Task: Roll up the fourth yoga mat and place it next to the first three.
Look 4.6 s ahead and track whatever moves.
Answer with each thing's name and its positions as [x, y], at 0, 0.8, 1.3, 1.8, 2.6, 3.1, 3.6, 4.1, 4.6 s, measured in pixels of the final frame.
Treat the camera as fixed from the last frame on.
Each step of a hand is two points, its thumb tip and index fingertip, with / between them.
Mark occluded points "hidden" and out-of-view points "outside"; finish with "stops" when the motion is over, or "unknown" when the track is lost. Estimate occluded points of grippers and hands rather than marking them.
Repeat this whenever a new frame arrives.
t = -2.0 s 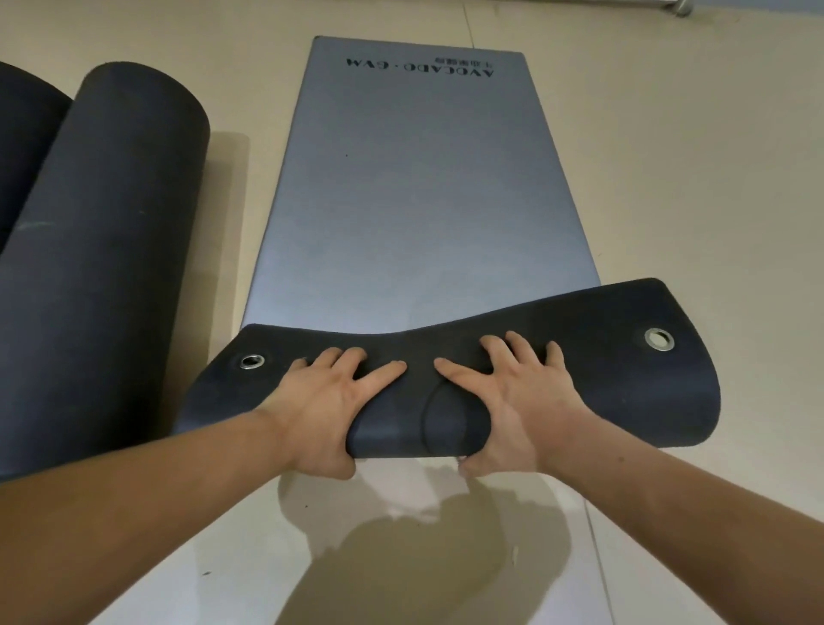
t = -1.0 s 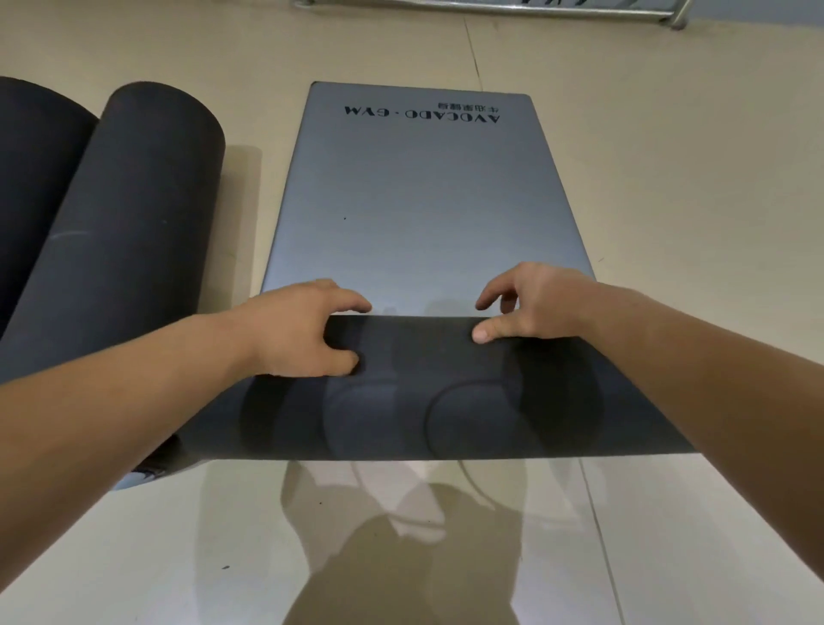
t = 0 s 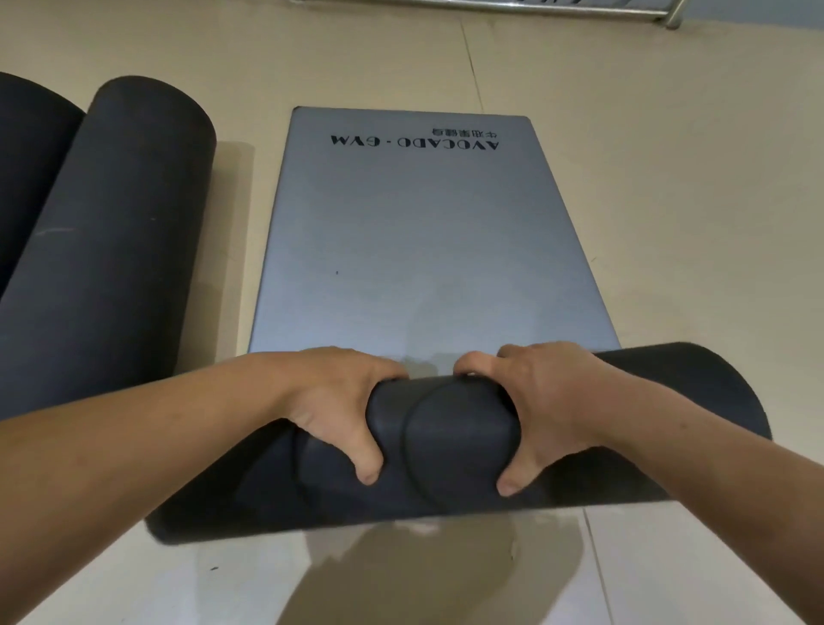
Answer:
black yoga mat with blue-grey printed face: [444, 380] [439, 370] [453, 415] [429, 363] [433, 331] [435, 325] [457, 413] [443, 342] [447, 324]
left hand: [375, 476]/[409, 406] [387, 496]/[403, 371] [399, 499]/[419, 434] [377, 475]/[379, 346] [353, 419]/[352, 291] [345, 406]/[353, 302] [370, 468]/[395, 385] [352, 437]/[335, 303] [339, 410]/[338, 300]
right hand: [500, 490]/[457, 377] [472, 424]/[463, 348] [500, 503]/[466, 393] [453, 319]/[459, 283] [439, 392]/[416, 274] [432, 388]/[413, 296] [448, 475]/[404, 356] [375, 290]/[391, 259] [410, 400]/[378, 277]

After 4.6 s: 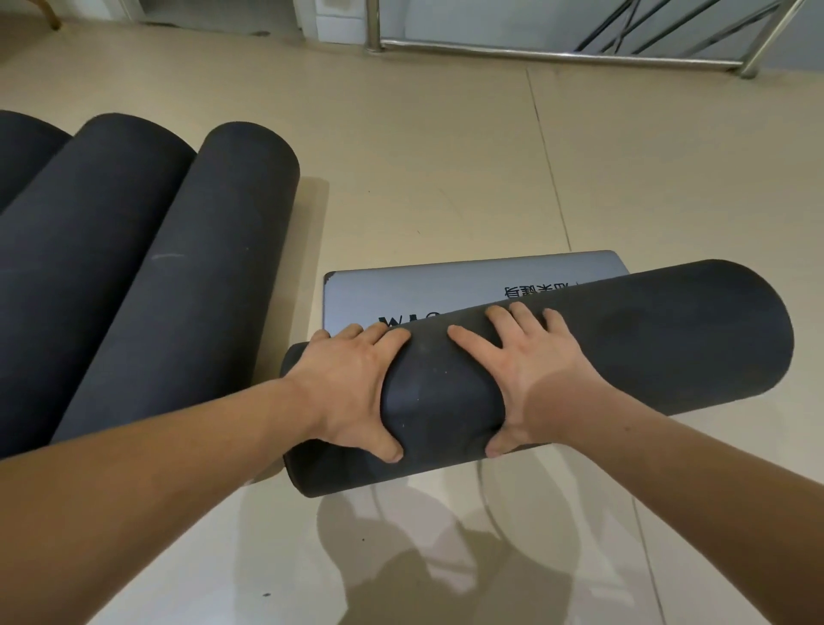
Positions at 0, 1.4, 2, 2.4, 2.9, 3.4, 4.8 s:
black yoga mat with blue-grey printed face: [521, 374] [501, 351] [411, 316] [421, 319] [404, 317] [354, 299] [310, 289]
left hand: [409, 451]/[411, 338] [404, 418]/[410, 338] [390, 424]/[362, 376] [413, 420]/[375, 311] [418, 409]/[362, 309] [364, 381]/[325, 315] [328, 382]/[279, 287]
right hand: [478, 448]/[453, 320] [462, 402]/[532, 328] [404, 385]/[465, 309] [419, 395]/[476, 299] [395, 374]/[472, 318] [367, 328]/[423, 283] [309, 315]/[375, 268]

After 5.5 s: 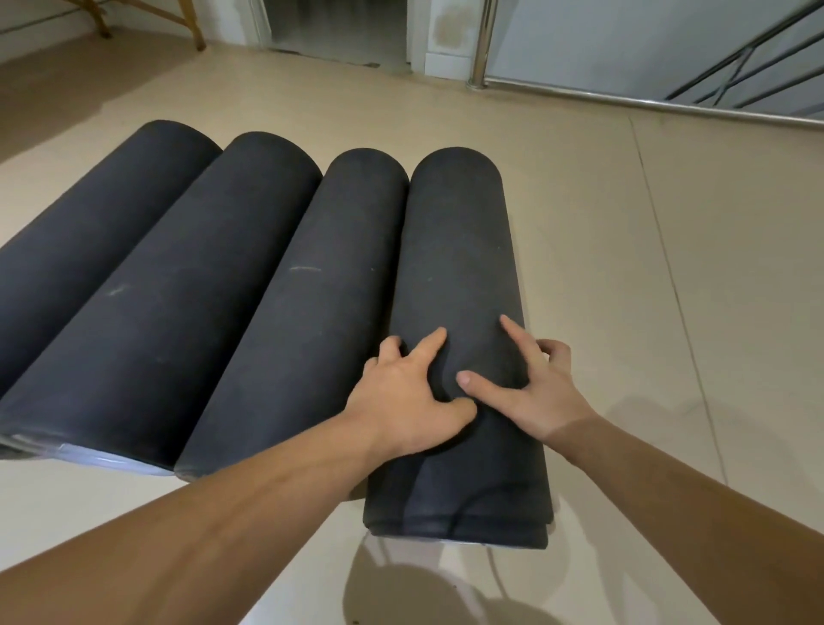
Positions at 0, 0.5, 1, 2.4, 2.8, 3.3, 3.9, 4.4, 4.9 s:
black yoga mat with blue-grey printed face: [457, 322] [451, 329] [453, 328] [557, 369] [532, 365] [499, 350] [477, 346] [500, 354] [482, 351]
left hand: [479, 405]/[444, 322] [468, 430]/[429, 327] [469, 385]/[431, 325] [539, 440]/[499, 394] [566, 432]/[498, 359] [516, 405]/[441, 358] [531, 425]/[452, 350] [447, 409]/[443, 375] [484, 400]/[417, 348]
right hand: [459, 379]/[496, 320] [466, 382]/[487, 330] [472, 360]/[500, 320] [620, 397]/[628, 394] [549, 389]/[559, 403] [528, 359]/[531, 371] [517, 352]/[519, 376] [515, 372]/[543, 350] [528, 391]/[523, 410]

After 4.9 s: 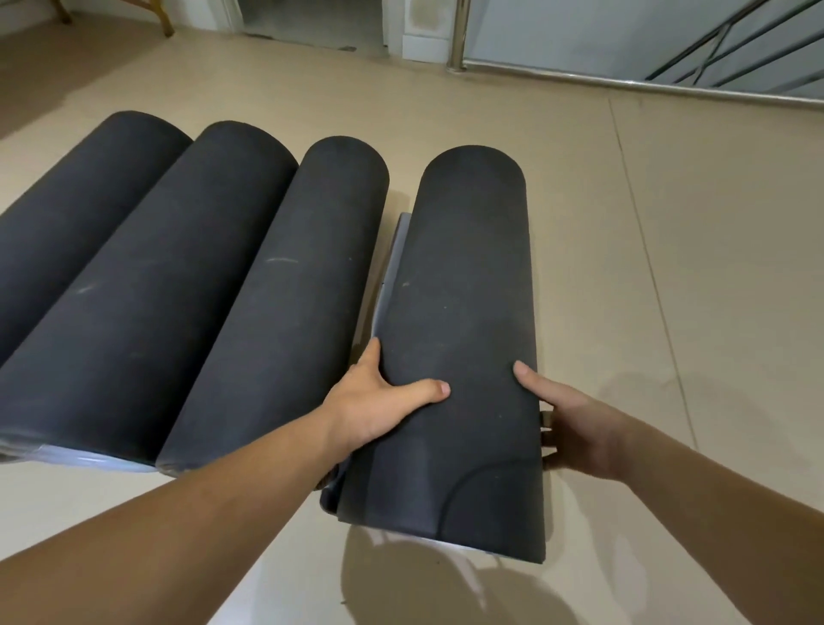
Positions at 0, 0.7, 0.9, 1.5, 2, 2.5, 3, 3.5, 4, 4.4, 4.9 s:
black yoga mat with blue-grey printed face: [457, 335] [457, 328] [451, 324] [439, 321] [437, 322] [453, 323] [452, 311] [440, 311] [438, 311] [444, 312] [434, 313]
left hand: [457, 383]/[395, 335] [514, 385]/[425, 314] [495, 391]/[407, 306] [475, 408]/[405, 300] [470, 429]/[403, 316] [476, 398]/[409, 317] [476, 392]/[415, 340] [448, 419]/[418, 316] [446, 421]/[413, 323] [445, 383]/[414, 318] [487, 397]/[400, 344]
right hand: [501, 372]/[500, 392] [487, 355]/[491, 385] [476, 343]/[479, 373] [451, 347]/[486, 316] [441, 369]/[504, 320] [483, 356]/[520, 332] [460, 350]/[491, 352] [445, 382]/[505, 311] [441, 386]/[507, 316] [463, 347]/[508, 310] [456, 339]/[492, 304]

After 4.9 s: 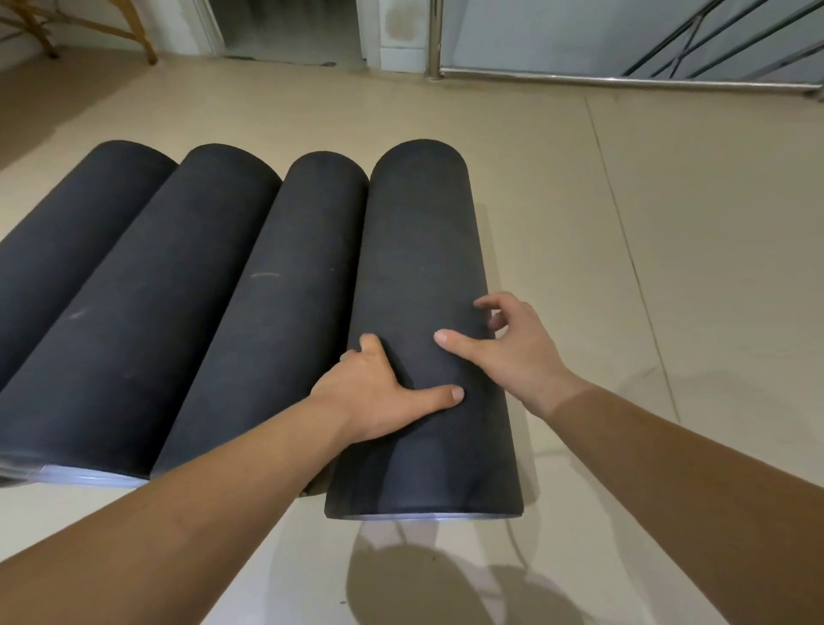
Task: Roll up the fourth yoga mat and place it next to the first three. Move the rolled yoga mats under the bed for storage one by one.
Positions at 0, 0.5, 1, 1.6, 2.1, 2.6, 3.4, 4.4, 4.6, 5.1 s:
black yoga mat with blue-grey printed face: [421, 316] [426, 319] [427, 319] [424, 315] [454, 316] stops
left hand: [464, 394]/[383, 348] [429, 392]/[388, 353] [436, 414]/[400, 324] [424, 392]/[400, 331] [424, 359]/[409, 316] [424, 348]/[412, 305] unknown
right hand: [434, 339]/[468, 303] [423, 349]/[469, 296] [428, 380]/[479, 313] [421, 360]/[481, 307] [445, 328]/[486, 300] [469, 309]/[491, 300] unknown

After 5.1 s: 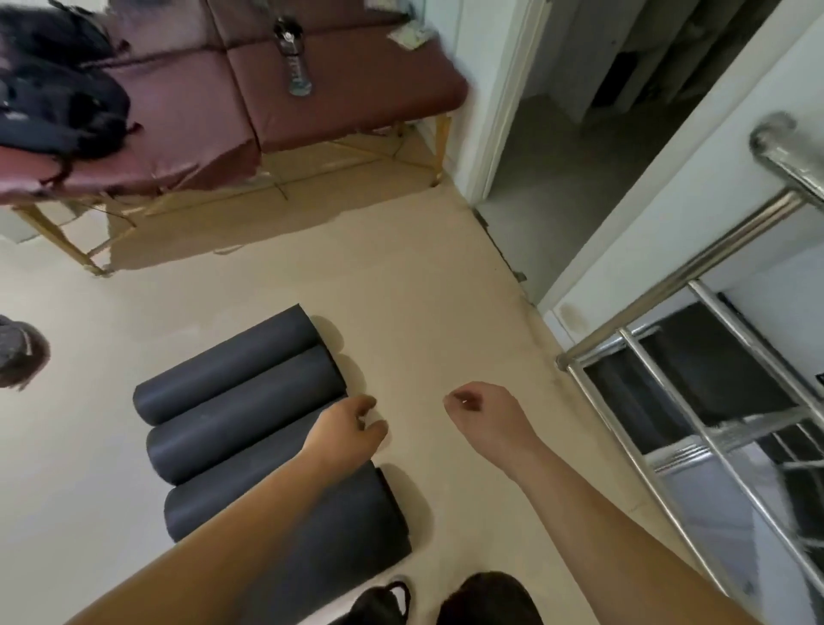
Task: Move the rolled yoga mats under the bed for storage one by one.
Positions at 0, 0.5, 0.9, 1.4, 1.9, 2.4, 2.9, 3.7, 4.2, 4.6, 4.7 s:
rolled black yoga mat: [228, 363] [228, 363] [228, 363] [228, 363] [245, 350] [252, 328] [286, 272] [329, 246] [344, 239] [362, 230] [366, 227]
left hand: [383, 421]/[374, 399] [388, 259]/[371, 260] [317, 224]/[304, 230] [296, 278]/[292, 284] [274, 313]/[256, 327] [267, 300]/[254, 325] [297, 268]/[279, 267] [323, 236]/[310, 240] [339, 229]/[327, 230] [363, 218]/[339, 227] [366, 215]/[343, 224]
right hand: [448, 397]/[445, 405] [426, 226]/[428, 233] [335, 181]/[337, 187] [302, 247]/[302, 252] [280, 308]/[271, 307] [284, 294]/[283, 293] [304, 267]/[298, 256] [341, 230]/[340, 232] [348, 229]/[357, 234] [366, 220]/[373, 224] [368, 217]/[376, 217]

